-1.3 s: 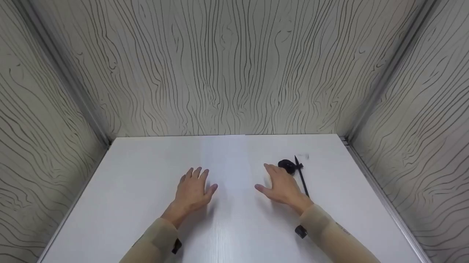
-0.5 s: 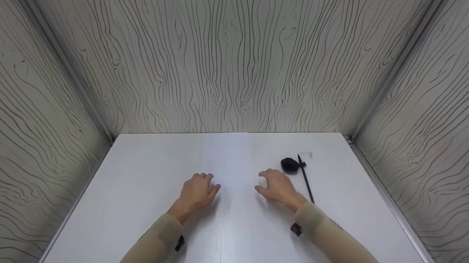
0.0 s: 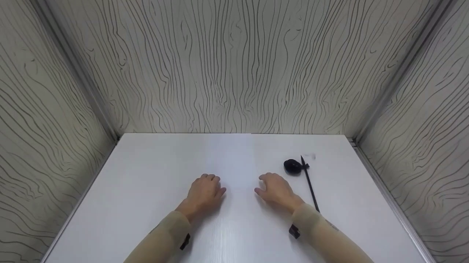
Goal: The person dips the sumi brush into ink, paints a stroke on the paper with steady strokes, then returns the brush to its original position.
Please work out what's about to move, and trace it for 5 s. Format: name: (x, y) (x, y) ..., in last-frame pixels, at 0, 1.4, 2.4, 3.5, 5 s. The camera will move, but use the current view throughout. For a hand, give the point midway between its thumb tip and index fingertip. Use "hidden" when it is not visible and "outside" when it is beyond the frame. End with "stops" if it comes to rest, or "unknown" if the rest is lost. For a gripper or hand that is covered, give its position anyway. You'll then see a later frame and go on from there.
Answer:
white sheet of paper: (232, 161) (232, 161) (232, 165) (234, 172) (242, 183)
left hand: (228, 191) (235, 195) (237, 201) (240, 212) (246, 229)
right hand: (263, 190) (246, 195) (249, 201) (252, 211) (258, 228)

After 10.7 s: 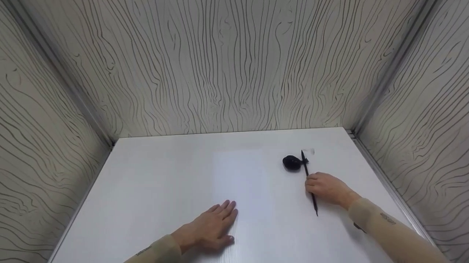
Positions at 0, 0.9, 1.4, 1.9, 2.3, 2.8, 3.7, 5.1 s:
dark sumi brush: (309, 182) (306, 174) (302, 171) (298, 162) (299, 154) (306, 144) (316, 138) (315, 146)
right hand: (316, 194) (310, 183) (306, 178) (304, 166) (304, 159) (310, 148) (323, 139) (319, 149)

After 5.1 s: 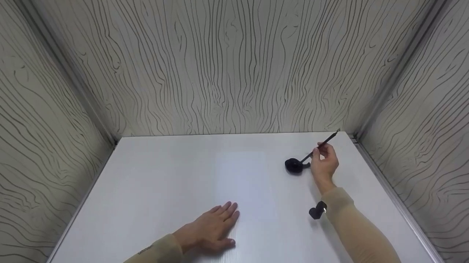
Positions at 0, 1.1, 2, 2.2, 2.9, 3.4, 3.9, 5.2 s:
right hand: (322, 152) (317, 150) (313, 155) (320, 152) (329, 156) (330, 153) (317, 150) (326, 154)

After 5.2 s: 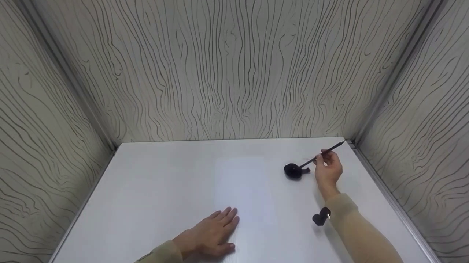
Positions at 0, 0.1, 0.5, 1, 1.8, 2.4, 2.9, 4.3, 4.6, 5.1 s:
dark sumi brush: (320, 156) (319, 156) (319, 156) (320, 156) (322, 157) (326, 156) (329, 155) stops
right hand: (325, 159) (324, 160) (325, 159) (324, 160) (328, 160) (333, 159) (337, 156) (342, 155) (338, 157) (342, 157)

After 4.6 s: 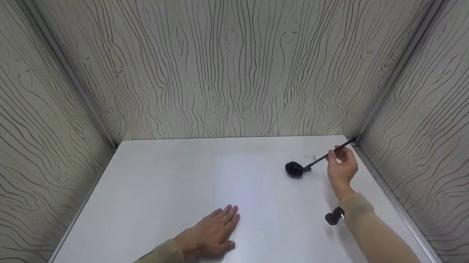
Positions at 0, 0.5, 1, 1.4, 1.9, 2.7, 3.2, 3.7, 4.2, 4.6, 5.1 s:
dark sumi brush: (330, 153) (333, 154) (334, 149) (325, 146) (315, 144) (290, 145) (278, 148) (267, 153) (259, 155) (255, 157) (249, 159)
right hand: (339, 155) (343, 155) (341, 150) (331, 148) (321, 148) (296, 146) (284, 149) (273, 154) (264, 157) (259, 159) (254, 161)

